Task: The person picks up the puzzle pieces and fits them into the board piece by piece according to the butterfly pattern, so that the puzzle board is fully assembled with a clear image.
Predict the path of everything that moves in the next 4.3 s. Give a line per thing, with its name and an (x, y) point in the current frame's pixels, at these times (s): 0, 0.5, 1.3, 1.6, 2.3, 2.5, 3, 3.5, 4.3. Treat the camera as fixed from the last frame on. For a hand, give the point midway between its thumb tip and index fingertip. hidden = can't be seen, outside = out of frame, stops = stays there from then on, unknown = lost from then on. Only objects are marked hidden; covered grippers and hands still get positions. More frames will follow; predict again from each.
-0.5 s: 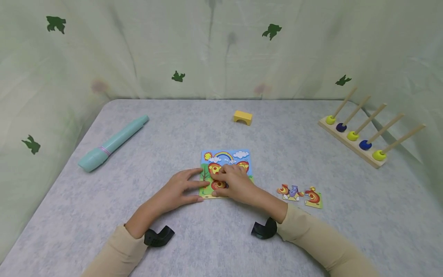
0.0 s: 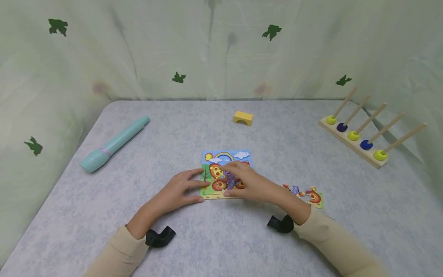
puzzle piece with purple butterfly body: (293, 191) (293, 191) (290, 192) (289, 193) (279, 190) (262, 187) (226, 186) stops
right hand: (215, 180) (266, 180) (284, 191) (283, 193) (271, 191) (253, 189) (223, 186) (219, 187) (223, 185)

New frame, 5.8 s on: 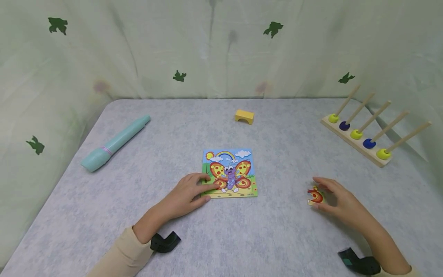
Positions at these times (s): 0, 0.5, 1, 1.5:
puzzle piece with orange butterfly wing: (316, 197) (316, 197) (313, 192) (272, 184)
right hand: (305, 191) (305, 196) (303, 193) (261, 185)

